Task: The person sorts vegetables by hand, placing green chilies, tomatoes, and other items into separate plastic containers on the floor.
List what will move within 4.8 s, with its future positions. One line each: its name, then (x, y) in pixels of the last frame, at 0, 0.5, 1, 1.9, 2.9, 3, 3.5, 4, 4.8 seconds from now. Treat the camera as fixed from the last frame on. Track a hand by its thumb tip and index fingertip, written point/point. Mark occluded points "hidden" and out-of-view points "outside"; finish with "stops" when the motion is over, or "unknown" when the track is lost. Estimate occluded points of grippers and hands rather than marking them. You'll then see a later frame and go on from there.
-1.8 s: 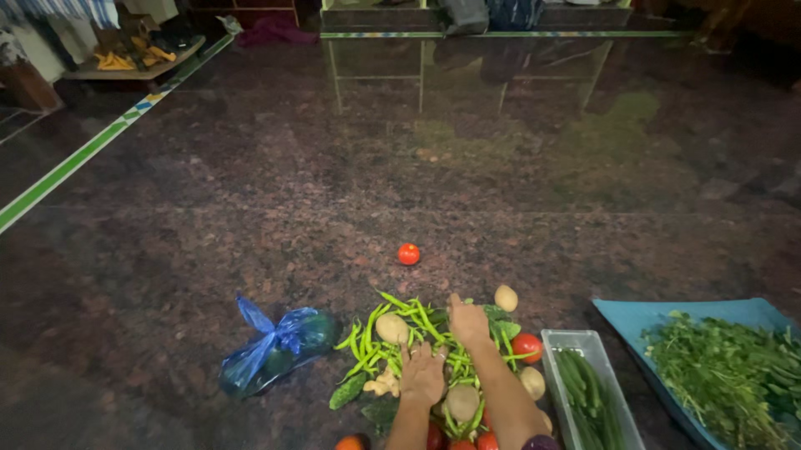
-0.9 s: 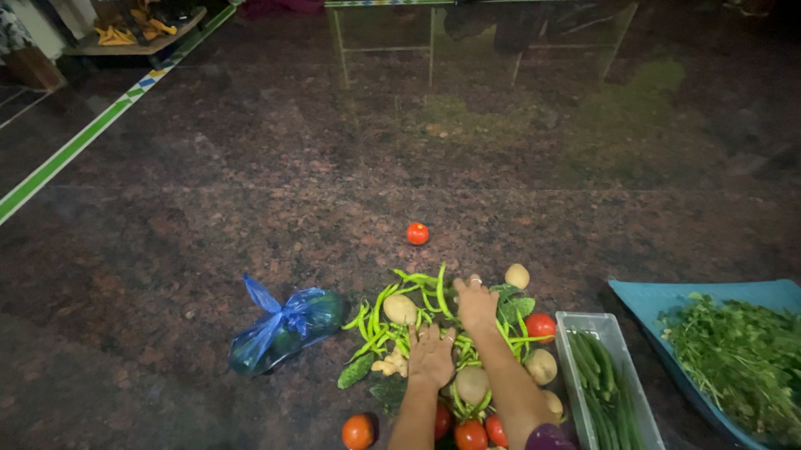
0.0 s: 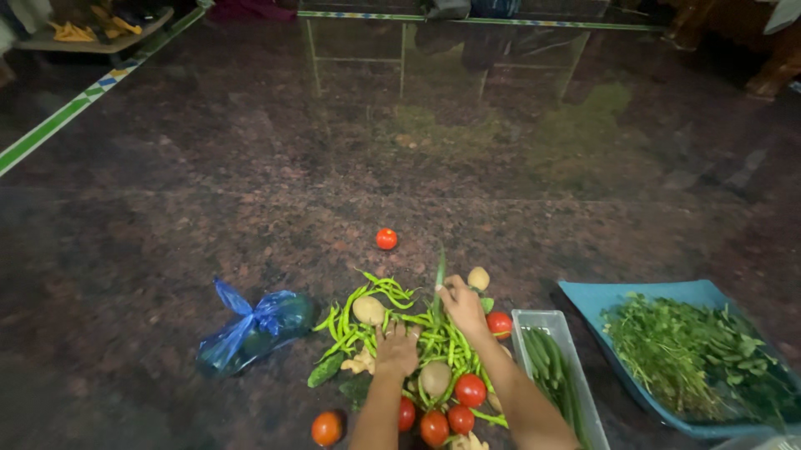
green okra pod: (439, 275) (486, 318) (534, 333) hidden hidden hidden hidden hidden hidden
dark green bitter gourd: (357, 387) (357, 387) (357, 387) (357, 387) (357, 387) (357, 387) (357, 387) (357, 387) (374, 386)
left hand: (414, 348)/(417, 326) (414, 366)/(418, 327) (434, 370)/(431, 351) (447, 380)/(448, 366) (459, 354)/(469, 340) (447, 347)/(452, 333) (400, 336)/(404, 321) (380, 361)/(412, 328) (387, 419)/(348, 391)
right hand: (438, 287)/(445, 287) (469, 326)/(481, 315) (530, 356)/(539, 338) (545, 384)/(553, 367) (526, 397)/(535, 387) (525, 396)/(533, 386) (525, 396)/(533, 386) (527, 400)/(533, 390) (525, 397)/(532, 377)

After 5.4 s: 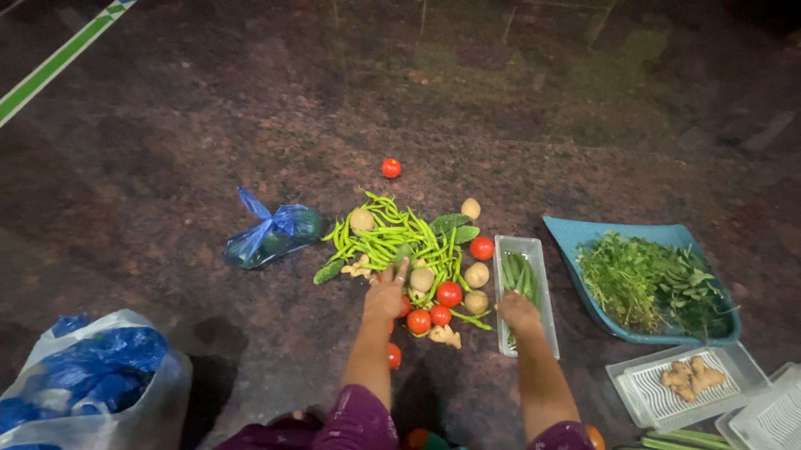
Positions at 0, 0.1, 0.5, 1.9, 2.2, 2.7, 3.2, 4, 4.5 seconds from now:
dark green bitter gourd: (400, 257) (408, 255) (408, 255) (411, 270) stops
left hand: (396, 296)/(406, 257) (404, 297)/(411, 260) (399, 289)/(410, 260) (504, 339)/(509, 303) (492, 349)/(490, 304) (490, 347)/(488, 304) (498, 350)/(497, 305) stops
right hand: (492, 304)/(501, 294) (492, 303)/(501, 294) (492, 303)/(500, 289) (538, 338)/(532, 334) (531, 327)/(538, 317) (724, 364)/(713, 349) outside outside outside

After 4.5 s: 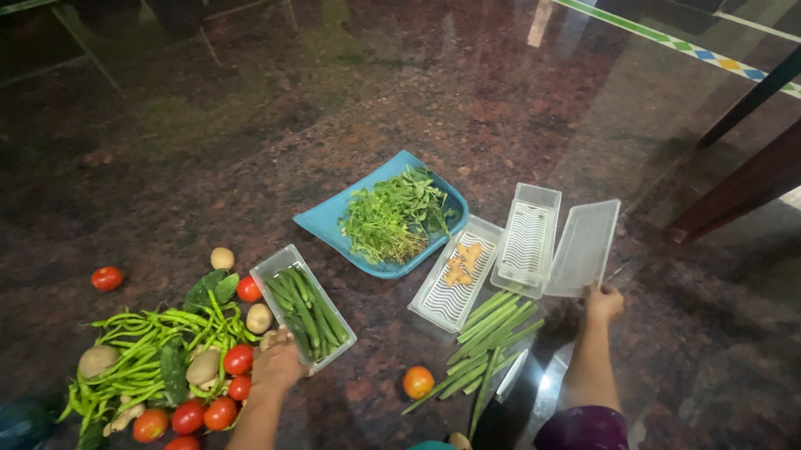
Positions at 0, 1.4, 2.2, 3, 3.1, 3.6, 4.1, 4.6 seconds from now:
translucent plastic lid: (583, 249) (302, 254) (293, 299) (283, 320) (286, 319) stops
left hand: (308, 374)/(292, 335) (311, 366)/(294, 331) (307, 313)/(296, 304) (294, 337)/(283, 318) (297, 338)/(284, 318) (304, 340)/(290, 314) (308, 340)/(295, 315) (308, 327)/(301, 316)
right hand: (589, 277)/(594, 279) (373, 281)/(363, 261) (328, 336)/(312, 318) (335, 369)/(324, 316) (343, 370)/(325, 316) (354, 354)/(326, 308) (348, 350)/(319, 319) (345, 346)/(315, 311)

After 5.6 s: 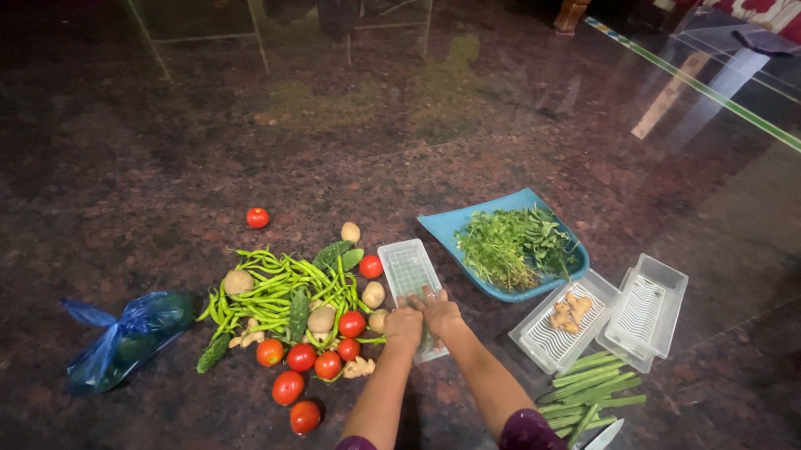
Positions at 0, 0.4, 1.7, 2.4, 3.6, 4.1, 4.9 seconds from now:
left hand: (412, 321)/(410, 301) (411, 324)/(410, 316) (408, 322)/(408, 317) (407, 320)/(409, 308) (406, 325)/(405, 318) (408, 334)/(391, 314) (392, 308)/(407, 310)
right hand: (441, 349)/(410, 293) (438, 346)/(409, 293) (415, 312)/(394, 266) (416, 313)/(386, 263) (418, 309)/(417, 264) (422, 309)/(443, 268) (445, 307)/(438, 297)

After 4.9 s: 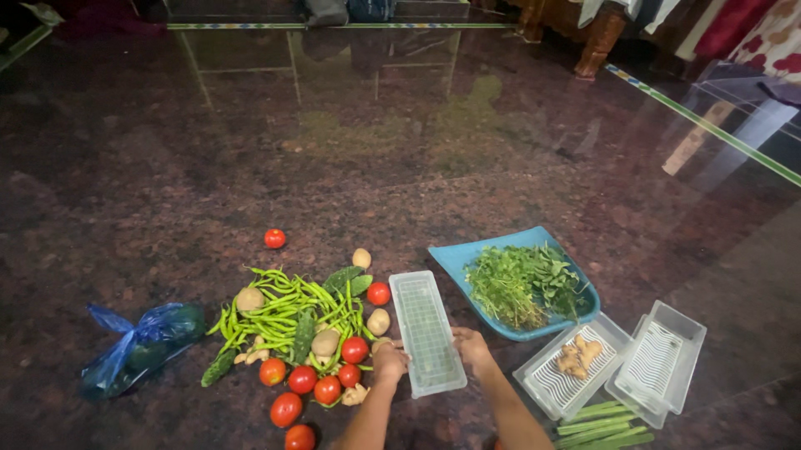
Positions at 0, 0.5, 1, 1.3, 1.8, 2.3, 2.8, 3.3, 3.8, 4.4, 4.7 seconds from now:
clear plastic container of okra: (427, 334) (432, 331) (432, 330) (431, 332) (428, 333) (427, 336) (428, 336) (427, 332) (420, 332) (405, 333) (394, 334)
translucent plastic lid: (427, 331) (432, 328) (432, 328) (431, 330) (428, 331) (427, 333) (428, 333) (427, 330) (420, 329) (405, 331) (394, 332)
left hand: (395, 334)/(410, 337) (413, 348)/(414, 340) (412, 349)/(413, 340) (412, 351)/(413, 342) (411, 354)/(410, 344) (401, 338)/(405, 333) (401, 338)/(405, 333) (399, 336)/(404, 330) (392, 333)/(397, 329) (375, 336)/(382, 333) (367, 337)/(369, 333)
right hand: (447, 337)/(441, 326) (452, 334)/(447, 327) (454, 335)/(448, 328) (454, 337)/(448, 330) (450, 344)/(442, 333) (448, 337)/(440, 327) (450, 336)/(442, 325) (449, 334)/(442, 323) (446, 332)/(439, 321) (432, 334)/(427, 322) (422, 334)/(415, 322)

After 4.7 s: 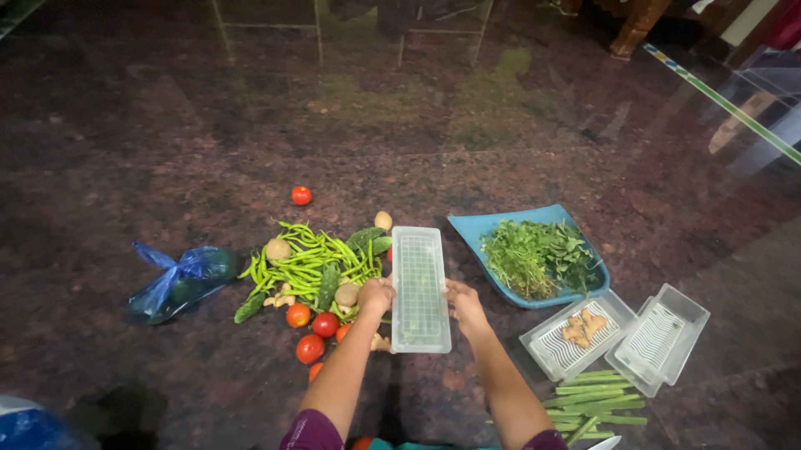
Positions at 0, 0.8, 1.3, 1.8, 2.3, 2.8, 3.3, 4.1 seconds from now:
clear plastic container of okra: (419, 290) (398, 287) (384, 288) (368, 287) (357, 289) (348, 289) (338, 289) (321, 290)
translucent plastic lid: (419, 288) (398, 284) (384, 285) (368, 284) (356, 286) (348, 286) (338, 286) (321, 288)
left hand: (394, 290)/(396, 287) (368, 284)/(372, 284) (355, 284)/(359, 285) (340, 284)/(344, 280) (325, 286)/(330, 288) (318, 285)/(322, 283) (308, 284)/(311, 285) (291, 285)/(294, 286)
right hand: (446, 291)/(440, 280) (424, 289)/(419, 278) (411, 290)/(405, 278) (395, 288)/(387, 276) (385, 292)/(377, 278) (377, 295)/(369, 278) (369, 295)/(356, 277) (353, 294)/(344, 279)

